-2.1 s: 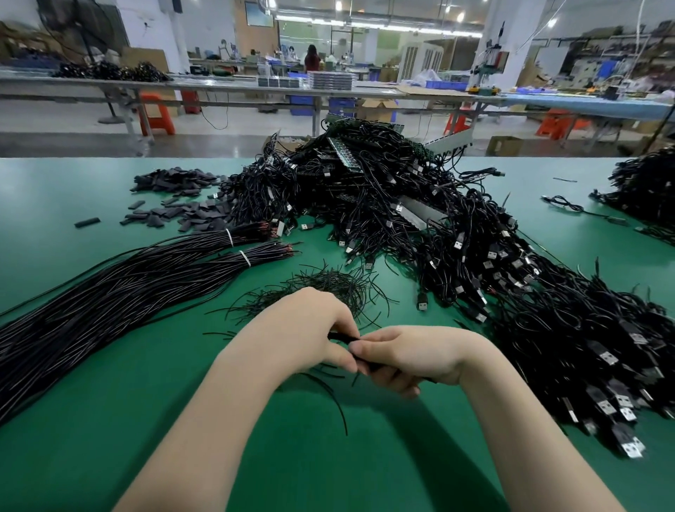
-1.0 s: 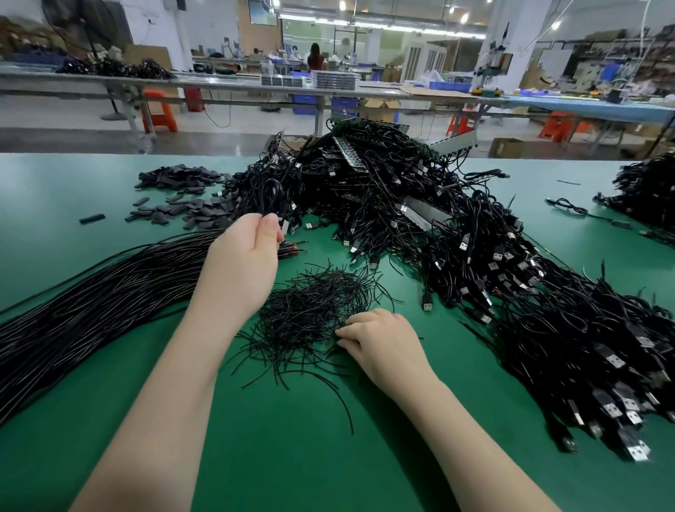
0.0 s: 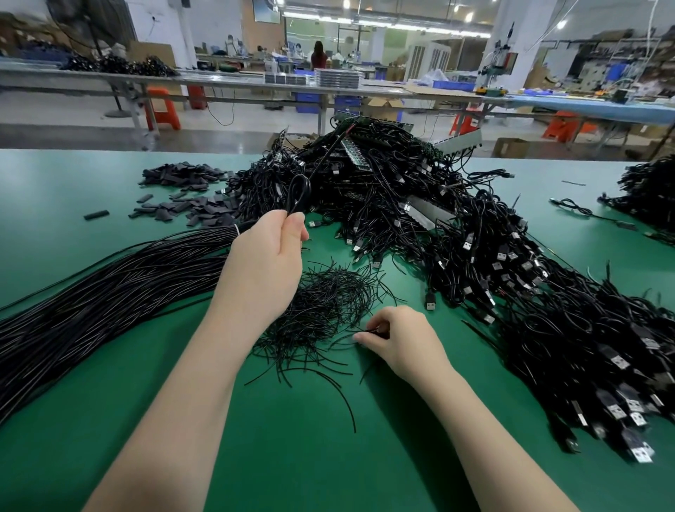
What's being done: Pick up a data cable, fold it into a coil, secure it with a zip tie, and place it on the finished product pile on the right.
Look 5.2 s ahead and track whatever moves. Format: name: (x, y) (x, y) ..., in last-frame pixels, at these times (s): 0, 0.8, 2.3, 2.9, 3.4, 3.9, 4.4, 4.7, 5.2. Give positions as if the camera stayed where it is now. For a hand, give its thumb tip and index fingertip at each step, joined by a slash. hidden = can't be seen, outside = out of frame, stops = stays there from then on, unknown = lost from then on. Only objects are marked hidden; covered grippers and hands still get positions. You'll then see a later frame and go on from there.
black USB data cable: (294, 209) (315, 224) (354, 263) (388, 338) (370, 240) (364, 234) (366, 237) (354, 251) (348, 253)
thin black twist tie: (353, 334) (365, 314) (362, 260) (385, 321) (377, 258) (373, 247) (367, 251) (359, 251) (353, 253)
left hand: (295, 208)/(305, 244) (312, 224)/(318, 256) (342, 267)/(335, 282) (384, 323)/(370, 331) (365, 241)/(377, 273) (364, 234)/(374, 229) (362, 239)/(374, 243) (359, 240)/(370, 255) (364, 243)/(370, 250)
right hand: (352, 331)/(367, 327) (368, 314)/(363, 305) (364, 259)/(372, 267) (379, 309)/(392, 315) (385, 257)/(392, 269) (374, 245)/(379, 256) (367, 255)/(373, 251) (371, 249)/(370, 247) (379, 246)/(361, 244)

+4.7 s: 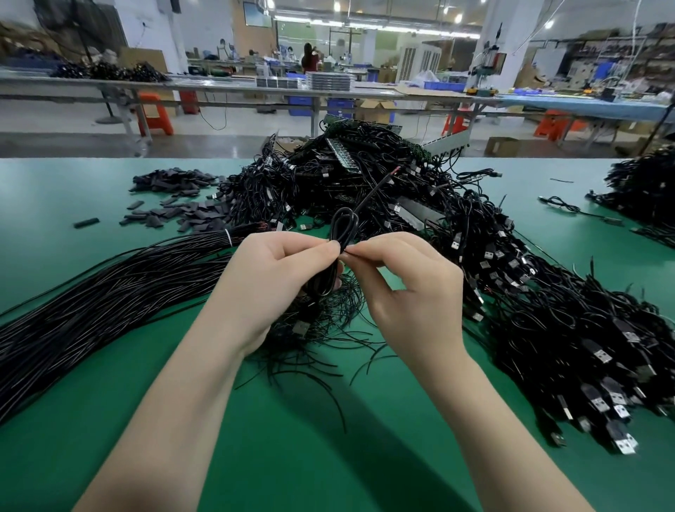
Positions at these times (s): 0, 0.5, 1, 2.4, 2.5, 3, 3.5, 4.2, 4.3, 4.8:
black USB data cable: (336, 253) (331, 256) (335, 239) (346, 240) (345, 240) (337, 239) (347, 239) stops
thin black twist tie: (342, 253) (336, 256) (354, 237) (350, 249) (348, 249) (348, 239) (349, 249) (349, 245) (350, 248) (349, 237)
left hand: (341, 243)/(352, 258) (345, 246)/(352, 252) (339, 237)/(359, 233) (353, 246)/(362, 226) (355, 245)/(363, 224) (347, 235)/(356, 237) (347, 242)/(358, 223) (341, 236)/(344, 224) (345, 240)/(352, 225) (349, 236)/(351, 228)
right hand: (354, 251)/(353, 249) (361, 248)/(344, 247) (372, 234)/(361, 244) (355, 251)/(344, 255) (357, 250)/(345, 250) (359, 244)/(356, 228) (357, 249)/(346, 251) (357, 239)/(346, 261) (353, 249)/(343, 265) (352, 245)/(351, 242)

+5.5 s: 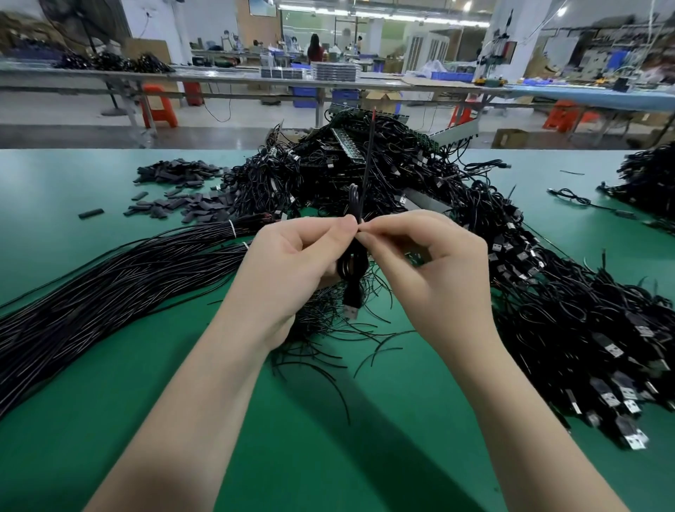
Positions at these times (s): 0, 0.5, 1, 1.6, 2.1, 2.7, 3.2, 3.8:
black USB data cable: (355, 241) (345, 258) (351, 259) (540, 201) hidden hidden hidden (134, 242)
thin black twist tie: (359, 227) (356, 239) (358, 254) hidden hidden hidden hidden hidden
left hand: (359, 215)/(376, 228) (368, 227)/(367, 232) (355, 253)/(369, 265) (351, 209)/(360, 223) (245, 245)/(256, 242) (146, 290)/(136, 283) (143, 288)/(134, 278) (125, 240)/(126, 247)
right hand: (366, 232)/(362, 228) (354, 243)/(349, 238) (355, 251)/(336, 227) (550, 201)/(526, 208) (581, 295)/(610, 287) (521, 263)/(537, 244) (360, 328)/(362, 320) (360, 329)/(361, 324)

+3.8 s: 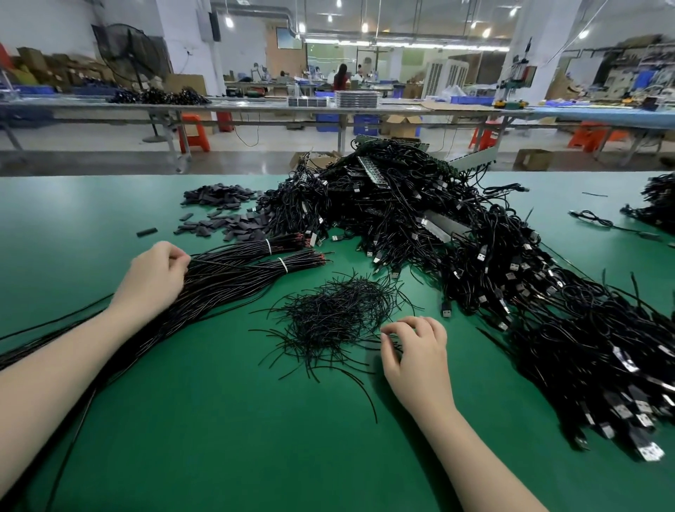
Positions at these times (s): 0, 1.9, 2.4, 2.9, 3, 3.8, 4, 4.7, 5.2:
black USB data cable: (192, 258) (169, 199) (305, 196) (432, 364) (433, 354) (394, 325) (380, 331) (377, 311) (363, 294)
black USB data cable: (192, 258) (169, 199) (305, 196) (432, 364) (433, 354) (394, 325) (380, 331) (377, 311) (363, 294)
left hand: (186, 255)/(185, 262) (147, 278)/(150, 296) (138, 272)/(146, 289) (314, 236)/(320, 224) (373, 232)/(366, 222) (350, 229)/(383, 245) (350, 217)/(392, 239) (357, 214)/(398, 227) (377, 228)/(436, 236)

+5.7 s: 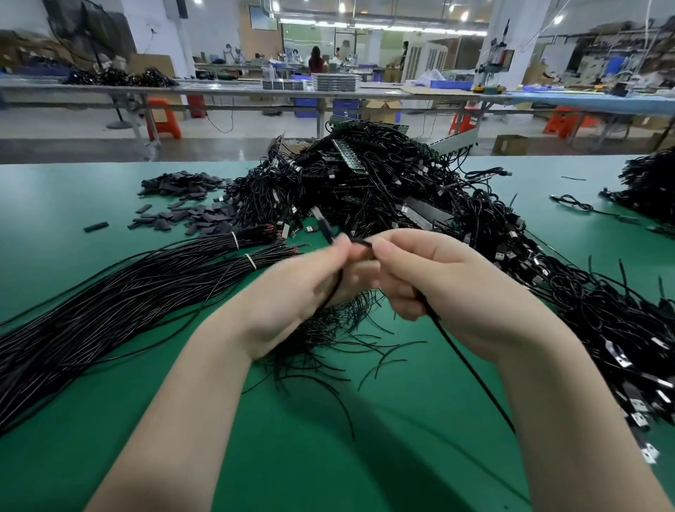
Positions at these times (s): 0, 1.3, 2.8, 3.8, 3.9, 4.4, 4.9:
black USB data cable: (422, 301) (336, 295) (361, 308) (321, 307) (328, 309) (265, 332) (215, 303)
black USB data cable: (422, 301) (336, 295) (361, 308) (321, 307) (328, 309) (265, 332) (215, 303)
thin black twist tie: hidden hidden hidden (377, 322) (377, 322) (389, 304) (388, 295)
left hand: (351, 232)/(393, 246) (351, 261)/(375, 296) (345, 314)/(373, 260) (313, 316)/(312, 306) (322, 318)/(322, 311) (262, 339)/(274, 346) (218, 312)/(236, 323)
right hand: (372, 237)/(356, 270) (368, 240)/(363, 282) (353, 310)/(356, 331) (377, 317)/(384, 322) (378, 317)/(386, 325) (394, 305)/(392, 306) (398, 298)/(391, 293)

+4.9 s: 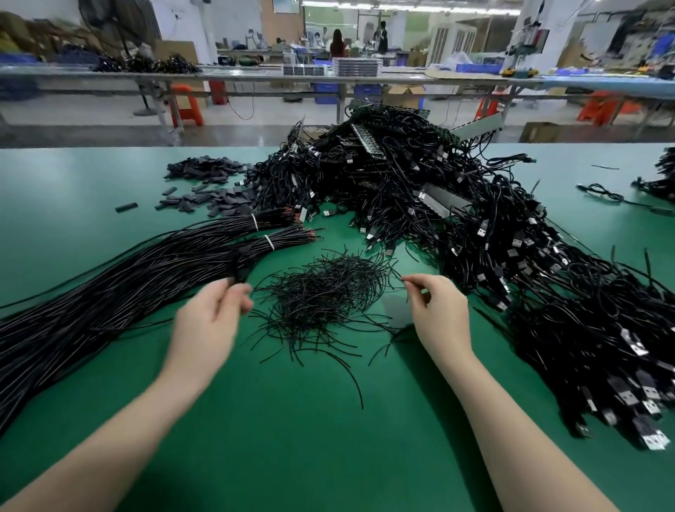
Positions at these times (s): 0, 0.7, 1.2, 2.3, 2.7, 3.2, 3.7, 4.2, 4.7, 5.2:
black USB data cable: (236, 277) (353, 291) (375, 304) (349, 280) (348, 273) (354, 274) (348, 268) (344, 275) (335, 277) (334, 262)
black USB data cable: (236, 277) (353, 291) (375, 304) (349, 280) (348, 273) (354, 274) (348, 268) (344, 275) (335, 277) (334, 262)
thin black twist tie: (401, 278) (356, 290) (371, 298) (352, 288) (348, 284) (365, 276) (353, 273) (350, 273) (341, 271) (351, 253)
left hand: (239, 285)/(255, 297) (346, 290)/(343, 304) (373, 304)/(360, 316) (339, 274)/(350, 272) (338, 269)/(348, 269) (373, 273)/(373, 278) (350, 257)/(343, 282) (350, 255)/(352, 271) (347, 266)/(348, 277) (347, 254)/(350, 260)
right hand: (411, 280)/(404, 275) (363, 289)/(355, 286) (371, 289)/(376, 286) (352, 286)/(353, 293) (346, 284)/(346, 283) (364, 278)/(364, 279) (352, 276)/(351, 276) (349, 274)/(354, 280) (372, 264)/(357, 271) (363, 249)/(357, 253)

